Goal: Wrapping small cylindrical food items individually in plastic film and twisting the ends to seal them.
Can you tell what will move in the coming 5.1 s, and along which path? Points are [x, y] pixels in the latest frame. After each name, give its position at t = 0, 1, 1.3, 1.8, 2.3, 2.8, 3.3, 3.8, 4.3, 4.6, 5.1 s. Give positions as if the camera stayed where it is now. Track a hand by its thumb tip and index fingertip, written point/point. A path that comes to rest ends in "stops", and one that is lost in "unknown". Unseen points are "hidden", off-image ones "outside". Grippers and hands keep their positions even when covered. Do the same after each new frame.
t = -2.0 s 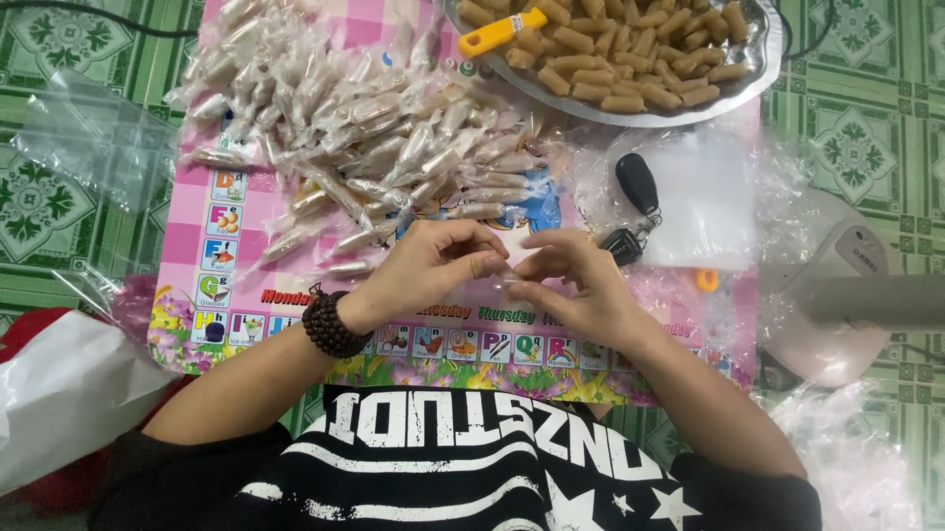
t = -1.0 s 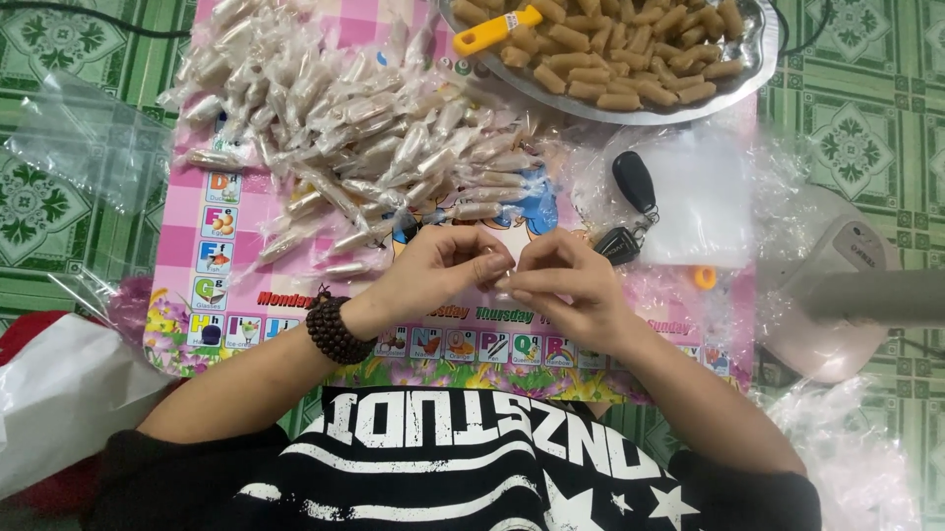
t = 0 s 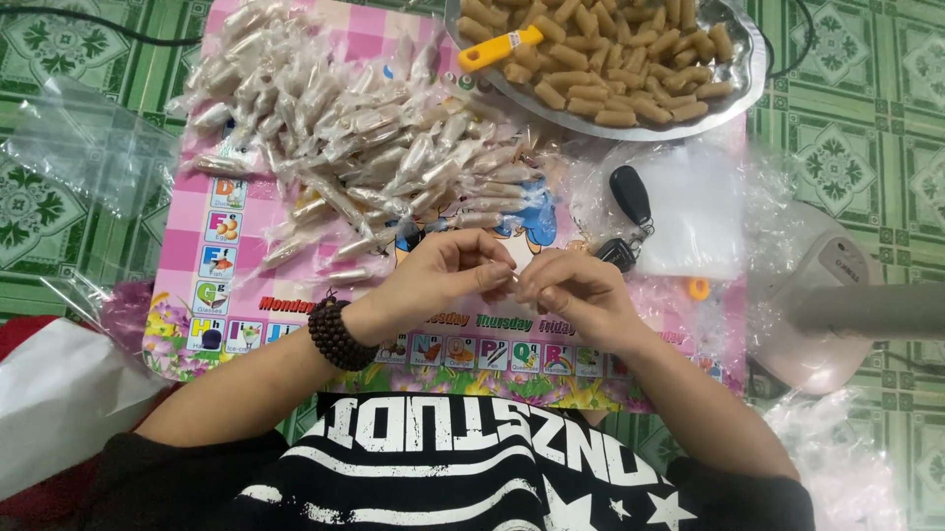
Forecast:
brown food roll wrapped in clear film: [502, 273] [506, 274] [503, 269] [501, 271] [507, 289] [511, 297] [513, 286] [516, 286] [522, 296] stops
left hand: [510, 268]/[515, 264] [508, 266]/[512, 259] [512, 271]/[512, 260] [520, 293]/[512, 263] [515, 296]/[518, 282] [516, 302]/[515, 292] [511, 290]/[523, 277] [504, 291]/[522, 276] [508, 298]/[525, 285] [509, 303]/[531, 286] [507, 303]/[529, 292]
right hand: [541, 291]/[526, 297] [540, 274]/[536, 256] [529, 272]/[543, 250] [521, 280]/[535, 256] [525, 307]/[533, 297] [538, 304]/[534, 275] [532, 289]/[534, 279] [532, 289]/[528, 274] [526, 301]/[525, 282] [529, 293]/[529, 280] [527, 296]/[530, 293]

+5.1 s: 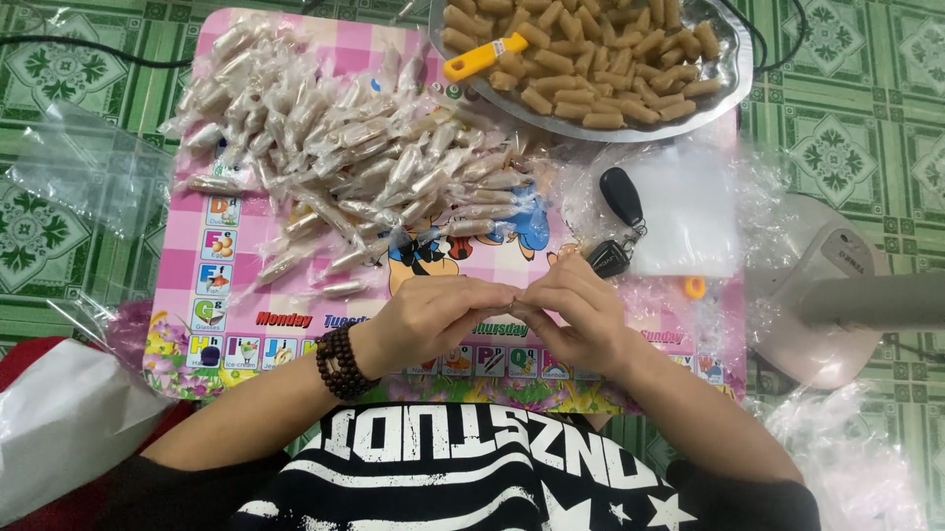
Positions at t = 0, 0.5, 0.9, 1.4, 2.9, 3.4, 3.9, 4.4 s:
brown food roll wrapped in clear film: [508, 302] [509, 288] [507, 298] [506, 307] [500, 284] [502, 257] [526, 144] [537, 142]
left hand: [494, 307]/[514, 296] [498, 294]/[510, 284] [499, 302]/[513, 293] [498, 309]/[507, 302] [495, 294]/[507, 271] [482, 259]/[491, 232] [520, 133]/[522, 134] [530, 150]/[538, 153]
right hand: [514, 300]/[515, 296] [520, 291]/[519, 282] [514, 304]/[511, 284] [517, 316]/[514, 303] [525, 301]/[517, 275] [507, 287]/[516, 228] [650, 218]/[643, 195] [653, 218]/[637, 209]

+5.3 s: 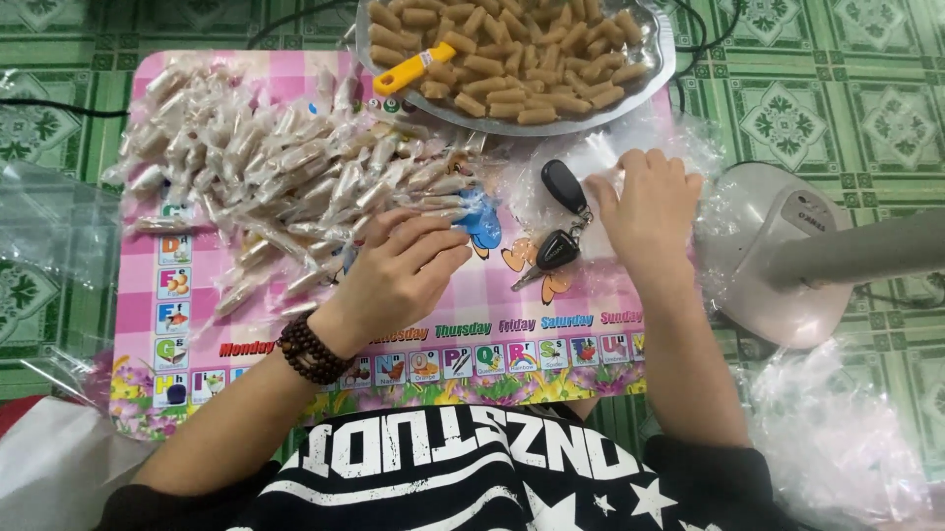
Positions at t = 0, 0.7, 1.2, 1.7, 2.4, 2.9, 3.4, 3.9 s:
clear plastic film sheet: [628, 170] [496, 238] [485, 233] [486, 226] [527, 214] [554, 194] [548, 198] [450, 287]
brown cylindrical food piece: hidden hidden hidden hidden hidden hidden [537, 87] [438, 237]
left hand: [452, 249]/[469, 250] [479, 286]/[470, 215] [455, 261]/[468, 244] [438, 242]/[459, 217] [486, 180]/[479, 126] [550, 118]/[544, 124] [537, 74]/[536, 13] [440, 248]/[439, 201]
right hand: [593, 175]/[623, 171] [514, 251]/[535, 253] [506, 241]/[534, 198] [524, 222]/[555, 213] [538, 223]/[533, 185] [608, 197]/[640, 138] [585, 203]/[604, 141] [476, 279]/[459, 223]

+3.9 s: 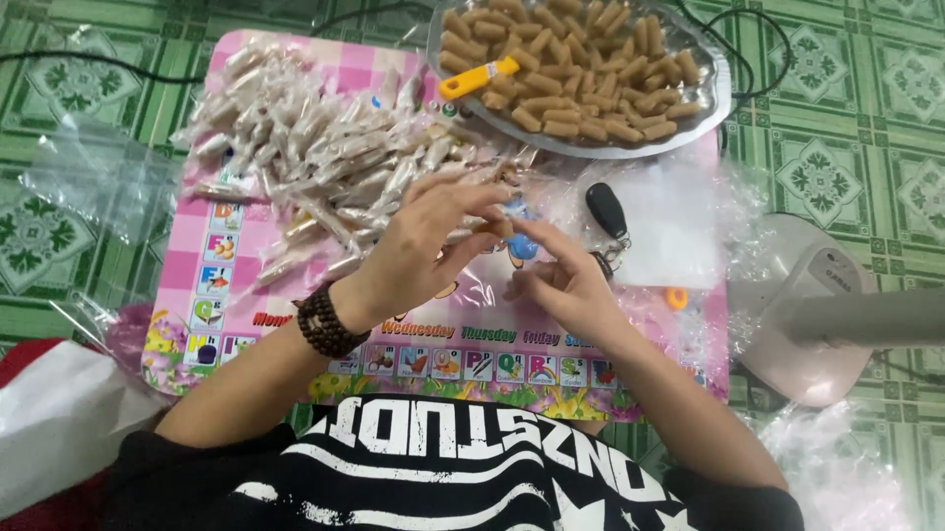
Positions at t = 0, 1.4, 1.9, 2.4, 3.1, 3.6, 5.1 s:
brown cylindrical food piece: [501, 227] [494, 278] [483, 288] [486, 292] [493, 283] stops
left hand: [502, 237]/[514, 192] [469, 305]/[469, 298] [458, 276]/[460, 275] [462, 272]/[480, 233] [493, 291]/[490, 279] [481, 278]/[477, 277] [479, 279]/[479, 265]
right hand: [520, 277]/[514, 220] [520, 299]/[512, 267] [510, 298]/[499, 280] [509, 287]/[505, 248] [495, 294]/[489, 280] stops

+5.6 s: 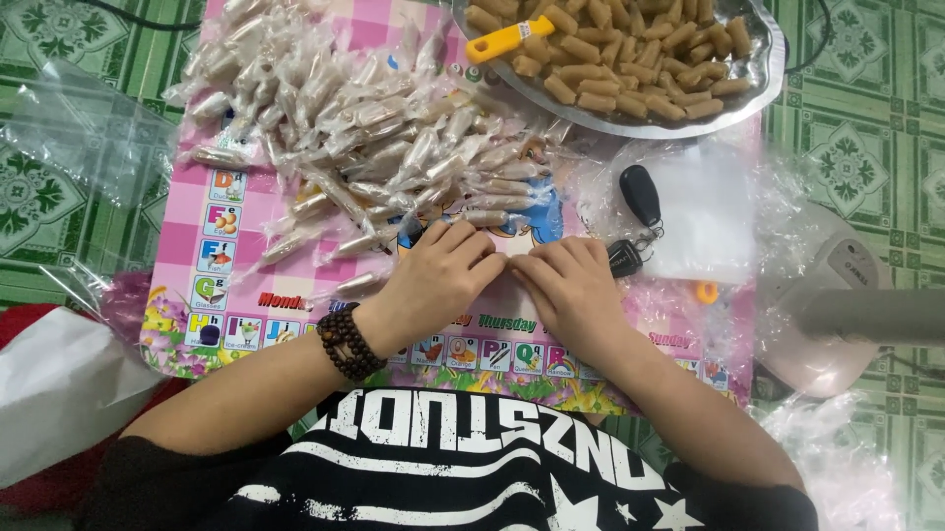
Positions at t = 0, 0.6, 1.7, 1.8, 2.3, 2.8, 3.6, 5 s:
clear plastic film sheet: [509, 258] [513, 247] [515, 243] [520, 243] [530, 179] [554, 153] [550, 169] [530, 174]
brown cylindrical food piece: [509, 261] [513, 248] [515, 243] [520, 245] [530, 179] [554, 153] [553, 171] [549, 184]
left hand: [499, 262]/[499, 261] [503, 255]/[506, 238] [503, 239]/[507, 228] [510, 240]/[518, 224] [516, 177]/[524, 168] [551, 167]/[543, 154] [549, 186]/[541, 168] [542, 191]/[538, 183]
right hand: [514, 273]/[510, 260] [514, 266]/[512, 252] [523, 252]/[518, 236] [530, 253]/[528, 233] [536, 193]/[530, 183] [566, 172]/[561, 144] [570, 196]/[581, 172] [567, 214]/[556, 191]

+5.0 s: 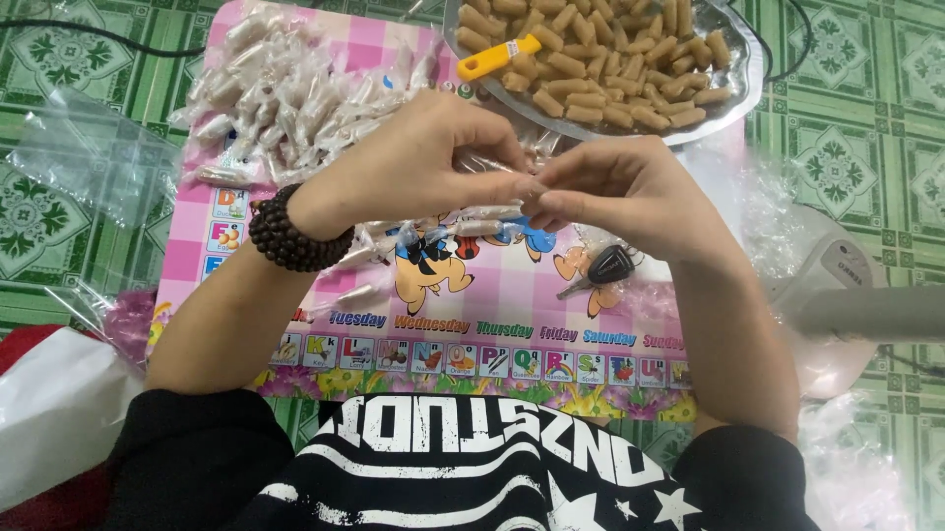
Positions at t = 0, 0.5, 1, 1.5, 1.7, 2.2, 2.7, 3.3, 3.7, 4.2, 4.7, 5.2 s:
clear plastic film sheet: [509, 174] [519, 120] [531, 117] [533, 120] [544, 141] [539, 152] [536, 160] [522, 195] [527, 201] [545, 226] [526, 206] [525, 206]
brown cylindrical food piece: [529, 183] [531, 146] [538, 149] [537, 151] [542, 156] [538, 158] [534, 166] [522, 203] [527, 205] [542, 217] [523, 210] [521, 212]
left hand: [521, 189]/[518, 182] [531, 133]/[533, 114] [541, 143]/[548, 116] [537, 133]/[539, 115] [548, 142]/[564, 79] [519, 143]/[564, 116] [532, 145]/[547, 142] [519, 158]/[520, 174] [532, 169]/[532, 169] [540, 189]/[540, 187] [527, 187]/[525, 182] [522, 188]/[524, 183]
right hand: [548, 210]/[537, 189] [546, 177]/[541, 148] [537, 181]/[533, 166] [534, 178]/[527, 150] [544, 175]/[530, 156] [547, 186]/[536, 169] [532, 195]/[532, 163] [524, 239]/[535, 176] [529, 215]/[515, 203] [555, 207]/[526, 231] [522, 245]/[506, 209] [516, 239]/[507, 232]

